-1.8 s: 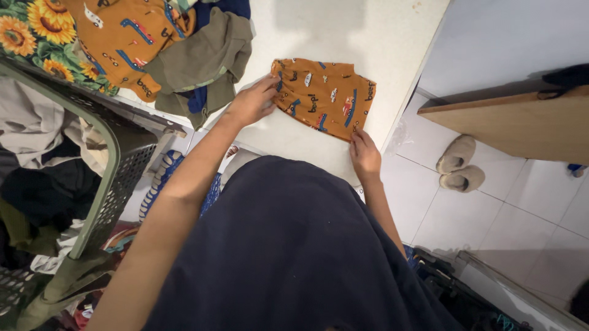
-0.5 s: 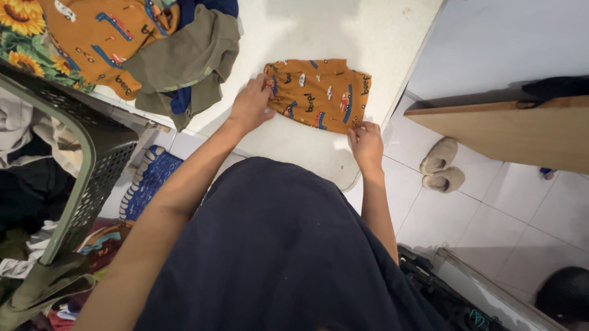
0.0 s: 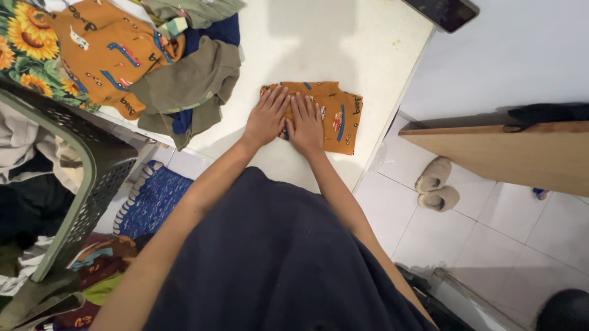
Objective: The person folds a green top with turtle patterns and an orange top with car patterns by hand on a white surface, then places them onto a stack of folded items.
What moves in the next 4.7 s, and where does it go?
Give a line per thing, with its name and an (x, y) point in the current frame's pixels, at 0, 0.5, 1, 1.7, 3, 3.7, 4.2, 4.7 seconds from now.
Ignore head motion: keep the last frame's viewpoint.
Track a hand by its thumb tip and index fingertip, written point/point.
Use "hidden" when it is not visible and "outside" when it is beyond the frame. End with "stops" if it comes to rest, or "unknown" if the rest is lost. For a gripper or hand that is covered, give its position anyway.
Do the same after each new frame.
orange car-print shorts: (318, 114) (308, 110) (305, 103) (302, 103) (306, 109) (306, 106) (302, 108) (292, 119)
left hand: (285, 118)/(288, 94) (281, 117)/(275, 88) (278, 119)/(267, 89) (258, 104)/(254, 85) (278, 114)/(273, 103) (275, 123)/(293, 107) (270, 124)/(289, 107) (274, 133)/(265, 131)
right hand: (287, 118)/(294, 96) (331, 106)/(346, 86) (291, 114)/(299, 91) (275, 127)/(290, 98) (303, 129)/(298, 129) (282, 142)/(293, 120) (290, 144)/(296, 116) (300, 148)/(299, 132)

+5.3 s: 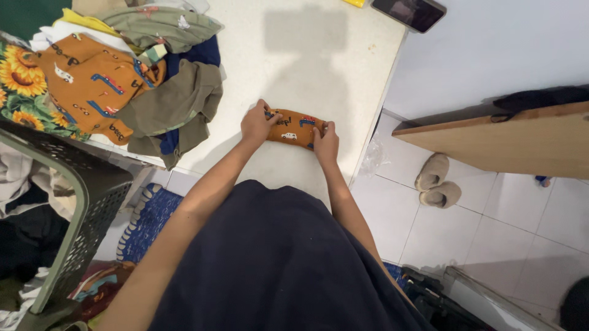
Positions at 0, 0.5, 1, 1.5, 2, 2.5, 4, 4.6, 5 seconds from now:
orange car-print shorts: (295, 129) (300, 131) (291, 129) (290, 137) (262, 158) (240, 119) outside outside outside
orange car-print sleeveless top: (92, 85) (92, 85) (92, 85) (92, 85) (92, 85) (92, 85) (104, 58) (110, 53) (88, 70)
left hand: (281, 115)/(266, 111) (282, 134)/(285, 114) (283, 131)/(277, 105) (274, 140)/(261, 131) (273, 154)/(267, 148) (263, 125)/(256, 106) (110, 50)/(96, 36) (114, 41)/(91, 25) (82, 57)/(69, 56)
right hand: (316, 127)/(323, 125) (285, 131)/(290, 112) (304, 134)/(317, 112) (303, 139)/(317, 119) (276, 150)/(280, 144) (285, 123)/(277, 121) outside (239, 32)/(235, 30) (273, 57)/(269, 54)

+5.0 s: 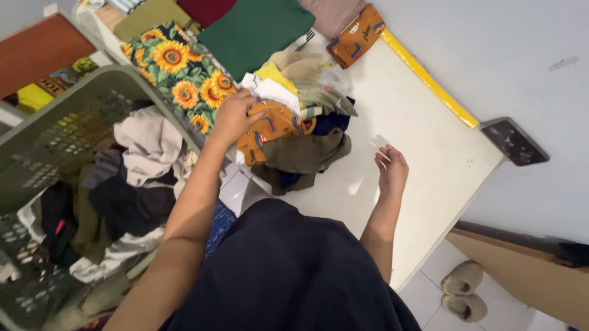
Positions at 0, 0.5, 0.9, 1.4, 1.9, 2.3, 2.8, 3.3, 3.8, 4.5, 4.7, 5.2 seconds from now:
orange car-print sleeveless top: (269, 126) (301, 153) (358, 165) (396, 240) (420, 278) (453, 280) (382, 251) (371, 181) (367, 193) (434, 210) (447, 171) (375, 191)
olive green top with camouflage patch: (304, 154) (304, 154) (304, 154) (304, 154) (304, 154) (304, 154) (304, 154) (293, 114) (295, 123) stops
left hand: (265, 113)/(255, 109) (317, 102)/(310, 122) (382, 161)/(370, 159) (371, 200)/(390, 188) (362, 210)/(370, 205) (383, 211)/(386, 198) (339, 203)/(341, 195) (316, 111)/(314, 103) (295, 141)/(301, 133) (371, 139)/(380, 135) (364, 139)/(375, 136) (310, 192)/(315, 190)
right hand: (393, 153)/(389, 147) (410, 162)/(395, 152) (377, 161)/(382, 143) (431, 243)/(416, 220) (503, 315)/(495, 291) outside (438, 260)/(437, 256) (413, 218)/(409, 211) (416, 226)/(412, 220) (512, 237)/(508, 232) (514, 251)/(513, 244) (393, 257)/(392, 252)

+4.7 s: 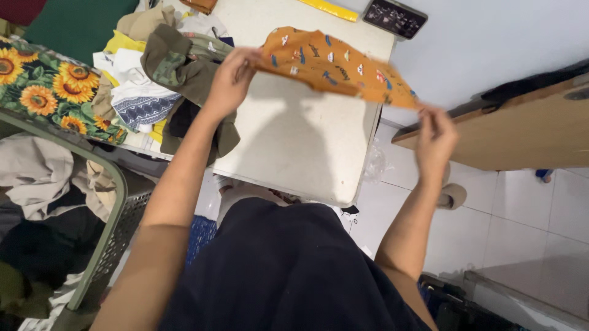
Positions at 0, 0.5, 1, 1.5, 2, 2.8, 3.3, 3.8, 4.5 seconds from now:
orange car-print sleeveless top: (331, 66) (307, 127) (308, 139) (308, 133) (311, 130) (307, 132) (302, 135) (304, 150) (306, 147)
left hand: (252, 73)/(258, 65) (248, 156)/(252, 152) (284, 153)/(285, 134) (280, 144)/(275, 126) (284, 118)/(284, 95) (283, 118)/(282, 94) (262, 96)/(266, 83) (257, 130)/(262, 125) (266, 132)/(267, 124)
right hand: (425, 115)/(422, 109) (351, 180)/(349, 176) (286, 155)/(292, 135) (334, 157)/(344, 142) (288, 116)/(290, 97) (349, 107)/(354, 95) (352, 101)/(352, 99) (353, 145)/(354, 140) (340, 150)/(337, 139)

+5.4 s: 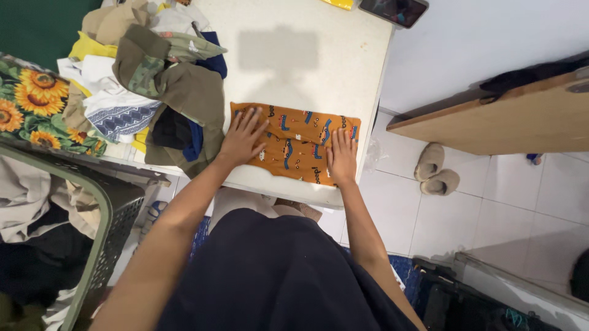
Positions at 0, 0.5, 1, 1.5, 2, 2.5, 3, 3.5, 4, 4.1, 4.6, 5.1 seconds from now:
orange car-print sleeveless top: (294, 143) (287, 141) (291, 147) (291, 143) (298, 137) (295, 140) (297, 135) (298, 124) (307, 122) (307, 124) (310, 122) (318, 116)
left hand: (265, 144)/(267, 120) (228, 161)/(236, 154) (232, 164)/(233, 157) (234, 156)/(233, 153) (244, 132)/(238, 130) (271, 142)/(273, 128) (269, 141)/(265, 116) (259, 141)/(255, 120) (256, 131)/(250, 125) (257, 134)/(249, 133) (263, 139)/(268, 144) (282, 146)/(282, 134)
right hand: (328, 148)/(334, 131) (335, 184)/(332, 172) (344, 186)/(342, 181) (345, 174)/(347, 167) (357, 144)/(359, 147) (297, 144)/(304, 125) (319, 142)/(326, 123) (329, 113)/(332, 94) (254, 159)/(267, 125) (253, 165)/(266, 128) (291, 166)/(286, 146) (306, 141)/(302, 141)

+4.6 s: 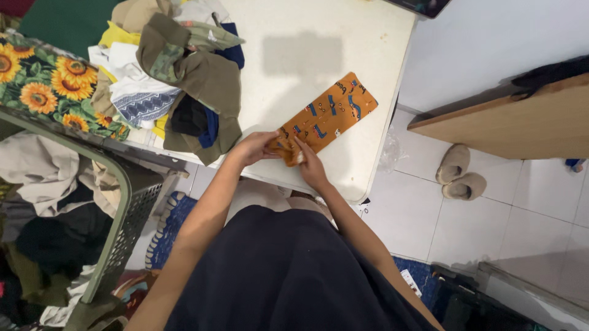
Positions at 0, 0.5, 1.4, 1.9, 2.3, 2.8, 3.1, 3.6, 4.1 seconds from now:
orange car-print sleeveless top: (324, 118) (332, 112) (330, 116) (318, 122) (315, 122) (315, 120) (315, 124) (315, 125) (311, 134)
left hand: (275, 133)/(281, 138) (294, 140)/(295, 128) (291, 141)/(307, 128) (284, 155)/(293, 138) (298, 124)/(291, 124) (298, 125)/(296, 116) (299, 143)/(304, 124) (295, 151)/(304, 127) (298, 131)/(291, 130)
right hand: (302, 162)/(298, 141) (320, 137)/(315, 136) (297, 160)/(313, 131) (313, 165)/(312, 150) (327, 139)/(324, 144) (323, 134)/(329, 129) (316, 151)/(319, 132) (316, 157)/(322, 134) (322, 138)/(330, 134)

